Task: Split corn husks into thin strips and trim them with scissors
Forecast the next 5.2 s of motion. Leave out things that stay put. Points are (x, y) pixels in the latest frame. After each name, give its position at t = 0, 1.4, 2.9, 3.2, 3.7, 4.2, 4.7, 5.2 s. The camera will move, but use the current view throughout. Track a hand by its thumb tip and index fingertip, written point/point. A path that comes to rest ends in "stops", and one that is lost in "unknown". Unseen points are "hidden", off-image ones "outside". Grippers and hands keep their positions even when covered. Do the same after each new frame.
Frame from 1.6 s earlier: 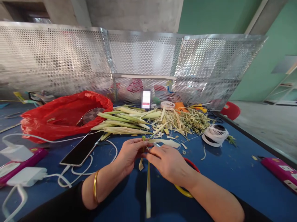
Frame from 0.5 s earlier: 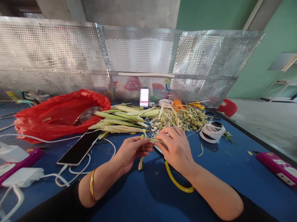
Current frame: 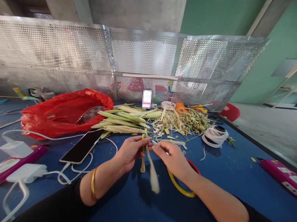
knotted corn husk strips: (147, 143) (154, 150) (155, 152) (147, 143) (146, 142) (149, 148) (148, 151) (150, 151)
left hand: (151, 138)/(150, 141) (161, 154)/(160, 155) (162, 153)/(160, 157) (153, 138)/(153, 143) (151, 137)/(150, 141) (155, 142)/(156, 146) (151, 140)/(153, 143) (152, 142)/(155, 142)
right hand: (152, 147)/(154, 154) (157, 145)/(160, 149) (160, 142)/(159, 147) (160, 141)/(161, 149) (156, 151)/(154, 148) (150, 162)/(148, 165) (147, 177)/(144, 175) (145, 182)/(144, 180)

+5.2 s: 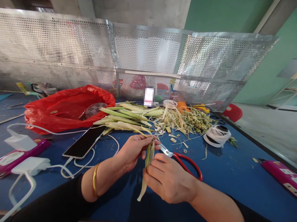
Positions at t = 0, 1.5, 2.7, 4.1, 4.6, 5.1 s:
knotted corn husk strips: (151, 148) (159, 158) (161, 170) (155, 143) (156, 144) (153, 141)
left hand: (153, 139)/(157, 140) (165, 159)/(165, 164) (178, 176)/(175, 180) (159, 144)/(162, 141) (160, 144)/(162, 143) (156, 138)/(158, 138)
right hand: (147, 178)/(145, 177) (164, 136)/(167, 136) (158, 146)/(157, 148) (154, 159)/(152, 161) (153, 165)/(147, 164) (155, 148)/(160, 157)

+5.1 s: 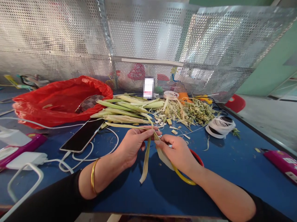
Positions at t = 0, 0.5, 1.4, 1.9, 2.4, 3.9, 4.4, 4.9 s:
knotted corn husk strips: (153, 133) (152, 132) (161, 143) (163, 142) (164, 147) (157, 138) stops
left hand: (157, 130)/(159, 130) (156, 129)/(157, 132) (164, 142)/(164, 146) (163, 146)/(165, 143) (165, 149)/(165, 151) (160, 135)/(158, 134) (159, 135)/(161, 136) (159, 134)/(157, 137)
right hand: (156, 140)/(161, 149) (166, 136)/(173, 148) (162, 135)/(166, 141) (165, 129)/(171, 139) (162, 135)/(164, 138) (155, 145)/(161, 154) (164, 131)/(164, 137) (161, 139)/(164, 148)

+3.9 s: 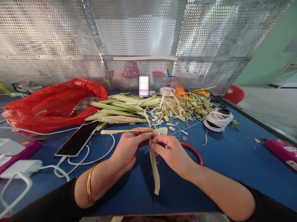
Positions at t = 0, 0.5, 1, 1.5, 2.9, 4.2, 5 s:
left hand: (154, 133)/(153, 132) (153, 133)/(156, 135) (153, 132)/(152, 136) (155, 134)/(153, 137) (153, 131)/(156, 132) (153, 138)/(156, 141) (154, 135)/(155, 141)
right hand: (150, 144)/(157, 152) (158, 129)/(159, 135) (156, 137)/(160, 146) (154, 136)/(161, 145) (158, 129)/(155, 132) (156, 133)/(155, 138) (156, 135)/(156, 140)

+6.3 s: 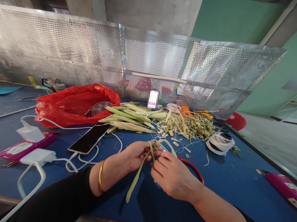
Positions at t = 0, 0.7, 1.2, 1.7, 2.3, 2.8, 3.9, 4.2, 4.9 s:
knotted corn husk strips: (152, 149) (155, 151) (158, 147) (162, 144) (153, 140) (164, 149) (158, 139) (159, 140) (160, 143)
left hand: (157, 142)/(159, 147) (163, 148)/(160, 152) (160, 139)/(163, 147) (165, 149)/(166, 147) (159, 142)/(157, 141) (167, 158)/(171, 162) (160, 138)/(158, 141) (161, 140)/(157, 143) (162, 144)/(159, 146)
right hand: (154, 171)/(155, 172) (151, 170)/(148, 169) (165, 142)/(168, 150) (165, 142)/(167, 147) (158, 158)/(151, 156) (167, 145)/(169, 153) (170, 149)/(163, 140) (169, 145)/(166, 143) (170, 148)/(178, 156)

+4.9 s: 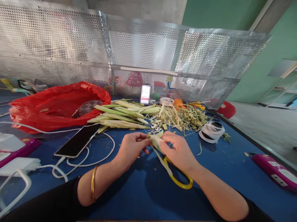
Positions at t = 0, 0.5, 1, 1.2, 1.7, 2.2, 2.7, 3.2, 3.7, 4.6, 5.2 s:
knotted corn husk strips: (152, 138) (154, 139) (154, 141) (153, 141) (151, 137) (152, 138) (155, 141) (155, 142) (155, 143) (164, 148) (163, 151)
left hand: (154, 139)/(151, 141) (154, 140)/(152, 142) (156, 141)/(153, 144) (155, 140)/(152, 143) (153, 138)/(150, 141) (154, 138)/(152, 143) (156, 141)/(153, 143) (157, 144)/(155, 146) (157, 145)/(156, 147) (160, 149)/(162, 153) (166, 155)/(167, 162)
right hand: (162, 142)/(170, 150) (162, 142)/(169, 150) (169, 130)/(164, 127) (171, 128)/(163, 129) (173, 127)/(170, 127) (181, 125)/(177, 129) (161, 137)/(161, 143) (160, 143)/(162, 150) (158, 141)/(158, 141) (157, 130)/(163, 138) (169, 117)/(171, 124)

